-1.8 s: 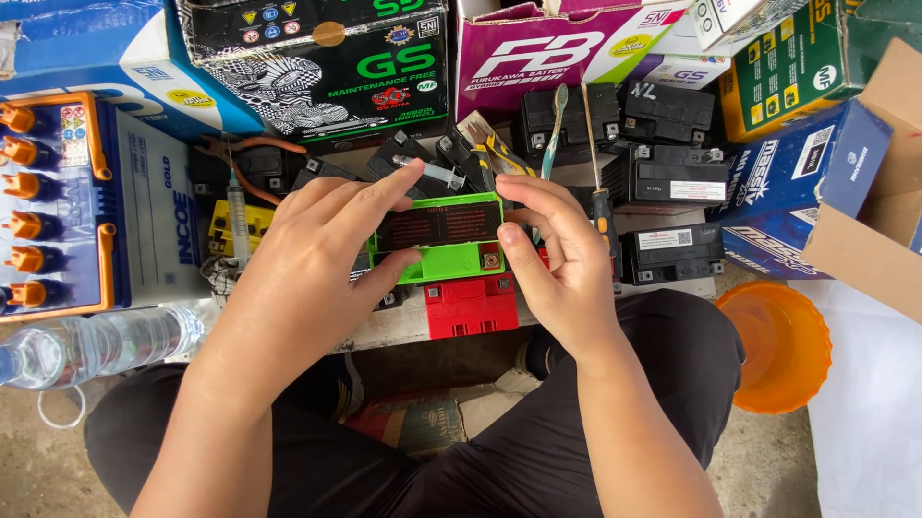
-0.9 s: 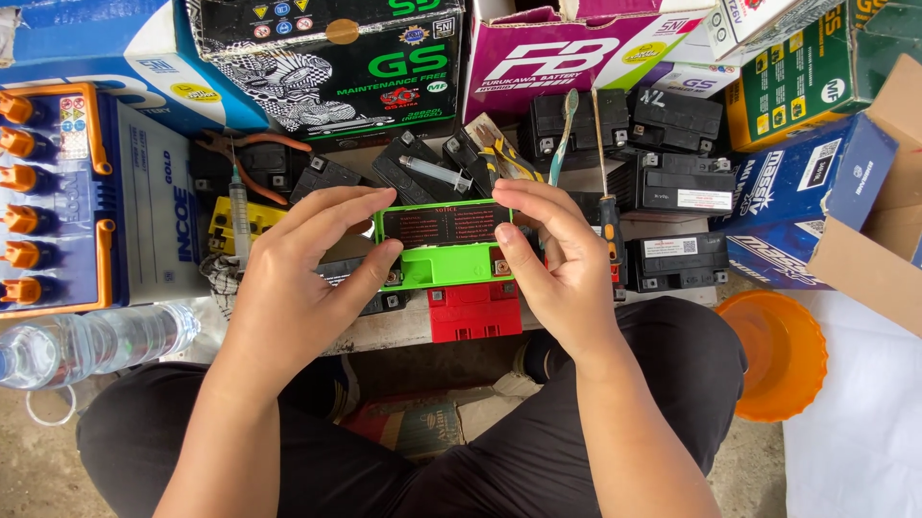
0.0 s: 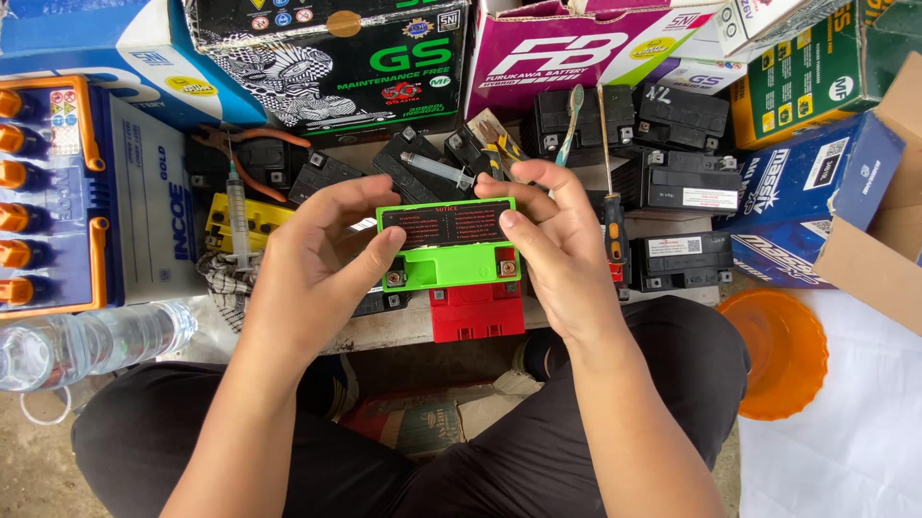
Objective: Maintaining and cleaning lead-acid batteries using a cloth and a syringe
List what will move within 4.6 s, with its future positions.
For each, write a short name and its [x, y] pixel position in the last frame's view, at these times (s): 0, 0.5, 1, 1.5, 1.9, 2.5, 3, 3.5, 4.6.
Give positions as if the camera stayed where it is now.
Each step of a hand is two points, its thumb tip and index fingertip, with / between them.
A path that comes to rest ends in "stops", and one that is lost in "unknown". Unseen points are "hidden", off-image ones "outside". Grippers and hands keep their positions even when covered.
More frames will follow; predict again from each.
syringe with green-hub needle: [238, 217] [238, 217] [238, 217] [234, 214] [171, 233] [110, 354] [128, 347] [147, 343] [137, 376]
left hand: [395, 242]/[389, 189] [392, 232]/[417, 196] [393, 232]/[411, 197] [265, 247]/[225, 208] [189, 266]/[153, 234] [141, 387]/[102, 351] [178, 375]/[142, 342] [190, 379]/[126, 323] [178, 408]/[160, 351]
right hand: [505, 223]/[513, 171] [504, 221]/[517, 161] [505, 214]/[516, 159] [533, 193]/[534, 162] [626, 198]/[659, 171] [282, 404]/[251, 407] [250, 332]/[238, 302] [244, 358]/[237, 340] [257, 322]/[255, 285]

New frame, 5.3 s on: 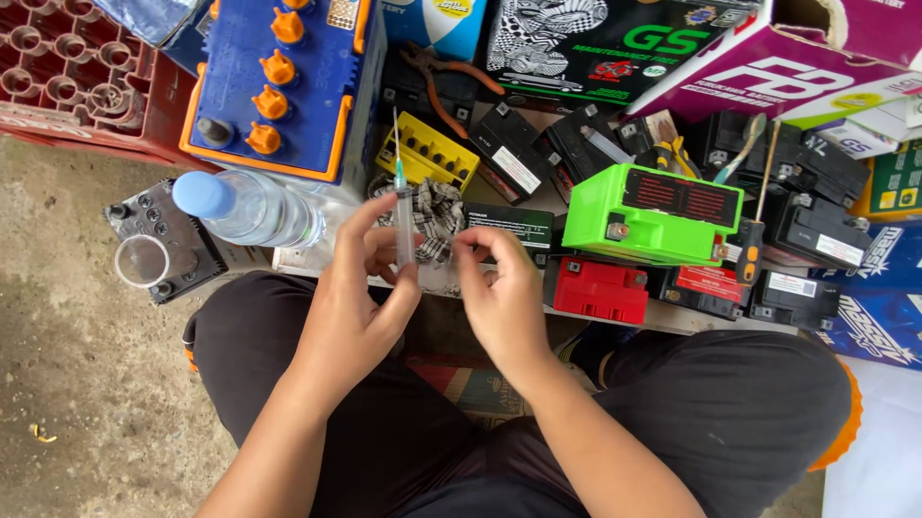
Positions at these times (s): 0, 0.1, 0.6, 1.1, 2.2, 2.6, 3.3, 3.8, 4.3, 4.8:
green battery with black label: [655, 216] [655, 216] [655, 216] [655, 216] [655, 216] [655, 216] [655, 216] [655, 216] [655, 216] [633, 214]
syringe with green-hub needle: [405, 226] [419, 204] [448, 120] [442, 112] [427, 94] [410, 131] stops
black-and-white checkered cloth: [429, 219] [429, 219] [429, 219] [429, 219] [429, 219] [428, 219] [460, 221] [677, 307] [706, 191] [722, 177]
left hand: [409, 274]/[391, 197] [422, 262]/[393, 172] [442, 161]/[447, 102] [426, 146]/[439, 99] [437, 157]/[431, 106] [423, 184]/[429, 130] [376, 242]/[374, 223] [361, 240]/[366, 239] [465, 264]/[466, 256] [606, 266]/[616, 162]
right hand: [457, 247]/[454, 237] [472, 235]/[473, 222] [498, 201]/[502, 169] [424, 288]/[420, 260] [396, 284]/[393, 254] [450, 204]/[437, 197] [495, 252]/[511, 208] [685, 309]/[781, 252] [634, 218]/[708, 165] [668, 215]/[665, 155]

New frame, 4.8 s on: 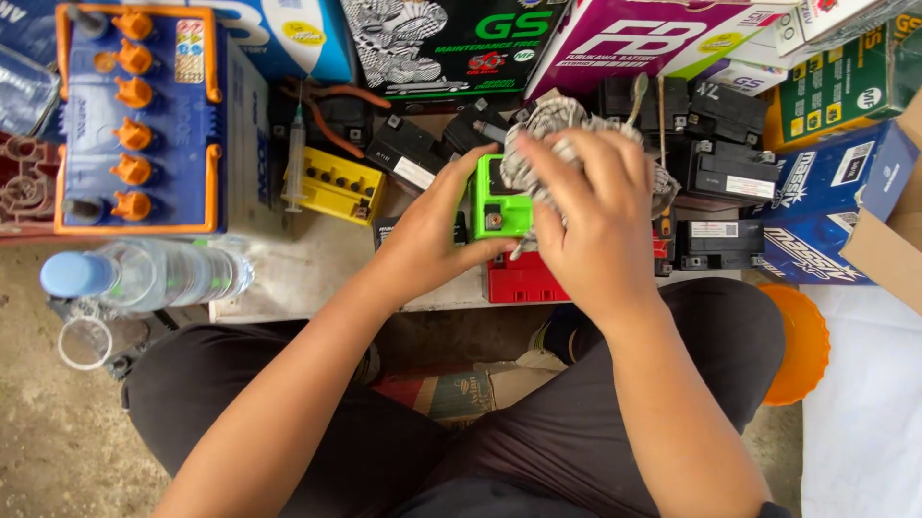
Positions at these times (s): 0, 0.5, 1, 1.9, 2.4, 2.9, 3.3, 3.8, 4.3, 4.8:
green battery with black label: [511, 199] [546, 195] [534, 199] [547, 198] [415, 233] [333, 327] [348, 343] [342, 301] [344, 289] [330, 278]
black-and-white checkered cloth: [562, 151] [649, 163] [592, 163] [629, 269] [541, 312] [450, 303] [438, 325] [431, 312] [416, 318] [394, 310]
left hand: [509, 252]/[490, 150] [508, 255]/[492, 163] [509, 254]/[491, 159] [536, 253]/[510, 167] [419, 294]/[363, 189] [341, 375]/[311, 288] [326, 378]/[341, 301] [329, 333]/[329, 261] [327, 326]/[322, 253] [316, 316]/[305, 245]
right hand: [548, 192]/[519, 137] [648, 159]/[657, 116] [596, 200]/[582, 162] [691, 240]/[660, 249] [547, 287]/[568, 218] [372, 356]/[354, 277] [367, 367]/[369, 307] [361, 326]/[360, 266] [360, 319]/[348, 291] [348, 305]/[333, 288]

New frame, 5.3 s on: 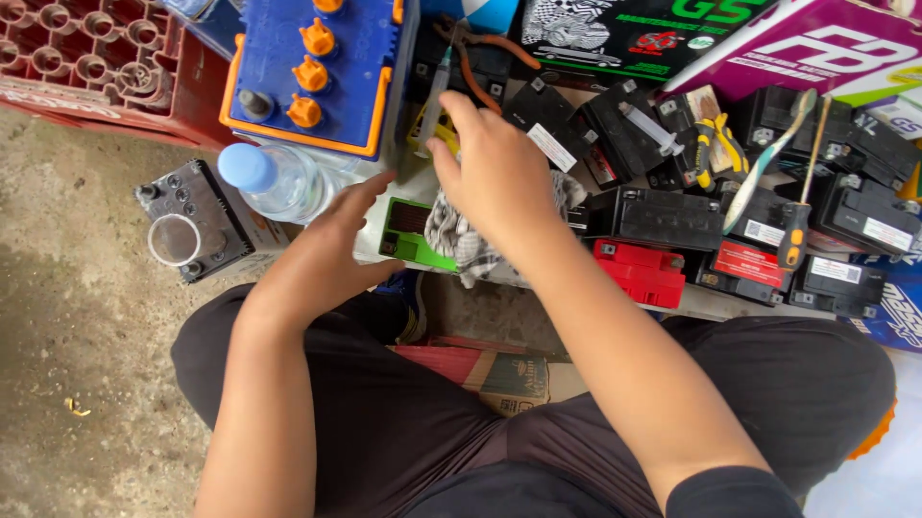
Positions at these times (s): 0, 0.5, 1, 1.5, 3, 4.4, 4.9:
green battery with black label: [418, 235] [418, 235] [418, 235] [418, 235] [430, 224] [427, 199] [427, 199]
syringe with green-hub needle: [434, 101] [431, 84] [571, 124] [699, 206] [697, 193] stops
black-and-white checkered cloth: [468, 230] [460, 220] [545, 269] [667, 310] [656, 295] stops
left hand: [387, 277]/[392, 174] [361, 266]/[361, 229] [382, 299]/[369, 223] [397, 294]/[368, 197] [403, 254]/[448, 203] [376, 222]/[360, 215] [373, 212]/[361, 208]
right hand: [442, 141]/[447, 97] [413, 153]/[422, 109] [540, 189]/[552, 121] [683, 247]/[712, 201] [668, 225]/[697, 193] [660, 231]/[691, 197] [659, 232]/[692, 196]

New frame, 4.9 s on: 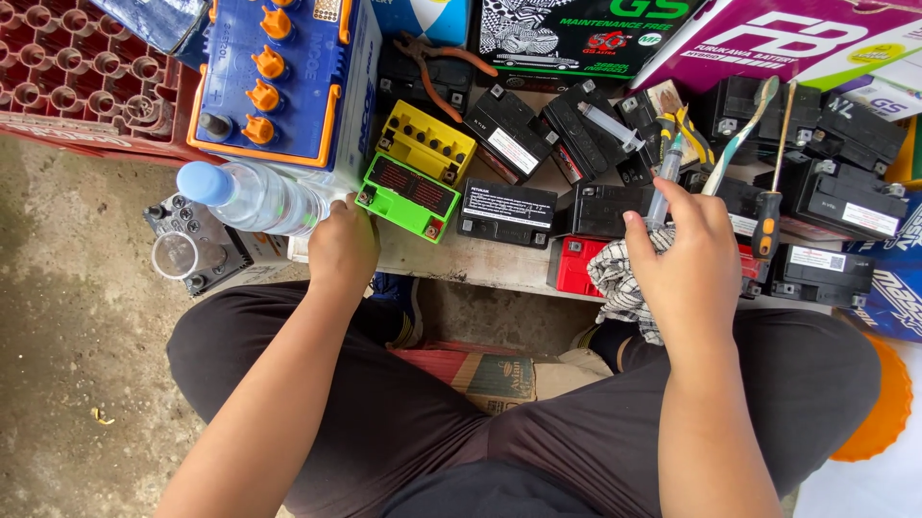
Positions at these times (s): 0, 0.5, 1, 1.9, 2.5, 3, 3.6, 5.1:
green battery with black label: [408, 199] [408, 199] [408, 199] [408, 199] [383, 187] [384, 188] [383, 186] [442, 203]
syringe with green-hub needle: [664, 186] [659, 185] [661, 186] [744, 185] [734, 191] stops
black-and-white checkered cloth: [622, 283] [627, 287] [639, 281] [706, 290] [508, 230] [502, 228] [510, 224] [534, 295]
left hand: [365, 217]/[353, 213] [361, 219]/[350, 221] [363, 228]/[348, 216] [357, 226]/[348, 207] [354, 216]/[350, 215] [350, 227]/[349, 231] [355, 218]/[338, 205] [461, 161]/[411, 96]
right hand: [627, 219]/[655, 182] [635, 223]/[664, 181] [654, 220]/[676, 192] [753, 221]/[800, 193] [401, 231]/[412, 167] [398, 228]/[420, 165] [400, 230]/[409, 164] [528, 256]/[521, 245]

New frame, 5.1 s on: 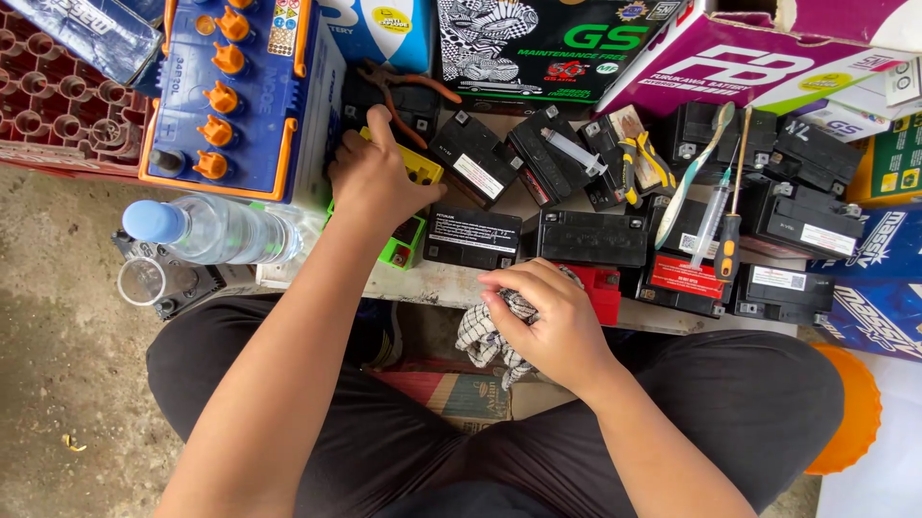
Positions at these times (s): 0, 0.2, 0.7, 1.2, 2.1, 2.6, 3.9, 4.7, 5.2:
black-and-white checkered cloth: [493, 331] [497, 331] [509, 327] [614, 333] [688, 219] [653, 246] [646, 223] [646, 254] [655, 223]
yellow battery: [403, 163] [404, 164] [393, 162] [469, 173] [641, 267] [598, 232] [596, 255] [602, 247] [605, 249]
left hand: [434, 183]/[377, 121] [438, 188]/[373, 126] [432, 185]/[358, 106] [481, 230]/[463, 80] [606, 310]/[709, 150] [577, 299]/[609, 142] [590, 306]/[612, 161] [578, 307]/[612, 181] [588, 308]/[616, 177]
right hand: [488, 291]/[479, 281] [492, 293]/[483, 282] [501, 292]/[495, 281] [666, 259]/[662, 241] [686, 226]/[706, 184] [652, 261]/[668, 223] [654, 253]/[640, 204] [646, 253]/[648, 224] [648, 228]/[653, 207]

